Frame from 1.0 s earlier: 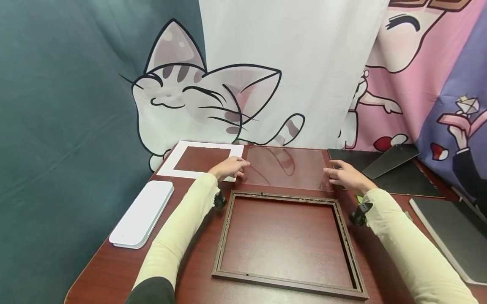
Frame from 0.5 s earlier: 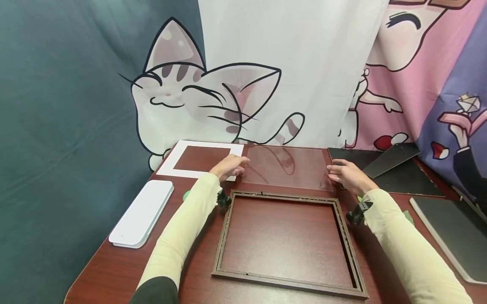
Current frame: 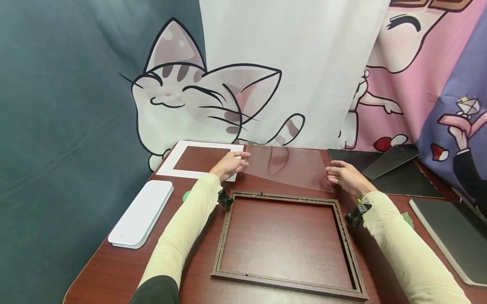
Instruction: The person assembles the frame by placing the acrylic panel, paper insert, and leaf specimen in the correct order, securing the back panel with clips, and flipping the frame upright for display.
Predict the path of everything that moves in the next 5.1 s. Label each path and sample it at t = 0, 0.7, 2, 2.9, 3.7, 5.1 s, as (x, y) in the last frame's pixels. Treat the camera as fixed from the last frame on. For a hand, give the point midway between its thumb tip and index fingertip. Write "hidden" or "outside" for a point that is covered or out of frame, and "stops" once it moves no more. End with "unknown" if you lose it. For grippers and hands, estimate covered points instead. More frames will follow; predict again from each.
clear acrylic panel: (286, 166) (284, 164) (288, 165) (289, 194) (291, 229) (286, 227)
brown wooden picture frame: (285, 241) (285, 241) (285, 241) (285, 241) (285, 241) (287, 227)
left hand: (248, 160) (249, 155) (242, 160) (232, 206) (221, 252) (225, 238)
right hand: (330, 165) (329, 167) (333, 163) (344, 198) (345, 232) (330, 227)

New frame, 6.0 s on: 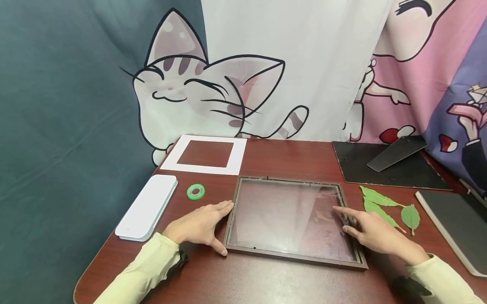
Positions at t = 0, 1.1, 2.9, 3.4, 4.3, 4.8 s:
white paper mat insert: (205, 154) (206, 153) (275, 160) (293, 167) (294, 188) (297, 205)
left hand: (230, 229) (222, 169) (309, 191) (255, 167) (241, 196) (238, 211)
right hand: (337, 219) (341, 215) (318, 165) (339, 172) (345, 194) (348, 209)

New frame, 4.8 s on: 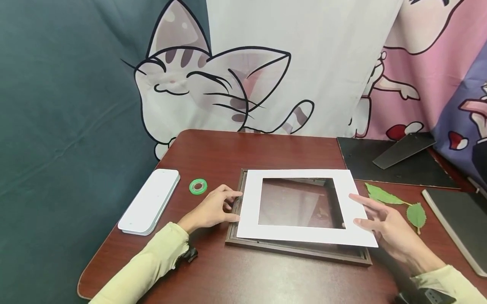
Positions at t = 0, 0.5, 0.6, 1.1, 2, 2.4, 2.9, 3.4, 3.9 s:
white paper mat insert: (301, 203) (294, 208) stops
broad light green leaf: (377, 205) (377, 205) (377, 205) (377, 205) (377, 205) (385, 211) (374, 195) (315, 194) (287, 191)
right hand: (353, 207) (342, 213) (340, 215) (339, 218) (377, 212) (399, 219) (387, 201) (331, 196) (301, 189)

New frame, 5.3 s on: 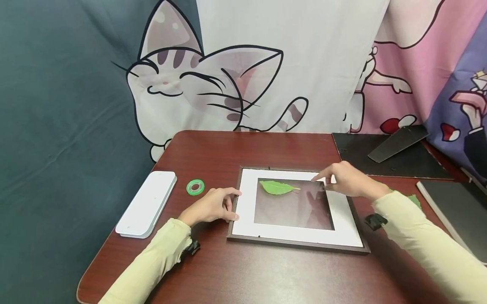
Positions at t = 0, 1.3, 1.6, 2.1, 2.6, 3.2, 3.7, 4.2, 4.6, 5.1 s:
slender light green leaf: hidden (379, 188) (376, 185) (359, 179) (326, 180) (295, 199) (281, 205) (278, 208) stops
right hand: (321, 185) (392, 192) (390, 191) (376, 183) (339, 182) (310, 193) (296, 200) (292, 206) (301, 202) (374, 200)

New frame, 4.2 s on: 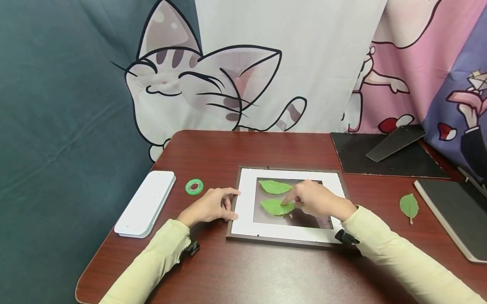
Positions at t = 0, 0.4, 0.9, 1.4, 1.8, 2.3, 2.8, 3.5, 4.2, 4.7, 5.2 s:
small dark green leaf: (409, 206) (409, 206) (409, 206) (409, 206) (406, 203) (381, 195) (338, 194) (304, 199) stops
right hand: (291, 205) (300, 201) (372, 199) (406, 208) (401, 207) (390, 200) (348, 198) (315, 204) (312, 210) (316, 206) (326, 200)

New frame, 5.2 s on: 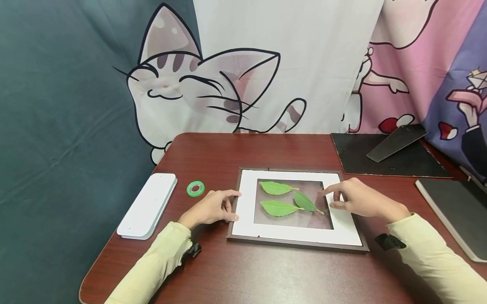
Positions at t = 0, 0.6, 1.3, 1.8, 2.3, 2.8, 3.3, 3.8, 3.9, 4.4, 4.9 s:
black back panel with stand: (387, 155) (387, 155) (387, 155) (382, 155) (377, 156) (364, 143) (312, 144) (293, 150) (287, 153) (289, 166) (293, 175)
left hand: (238, 208) (239, 208) (239, 208) (239, 209) (239, 208) (240, 200) (273, 146) (259, 157) (255, 160) (245, 172) (246, 179)
right hand: (326, 201) (345, 183) (381, 156) unknown

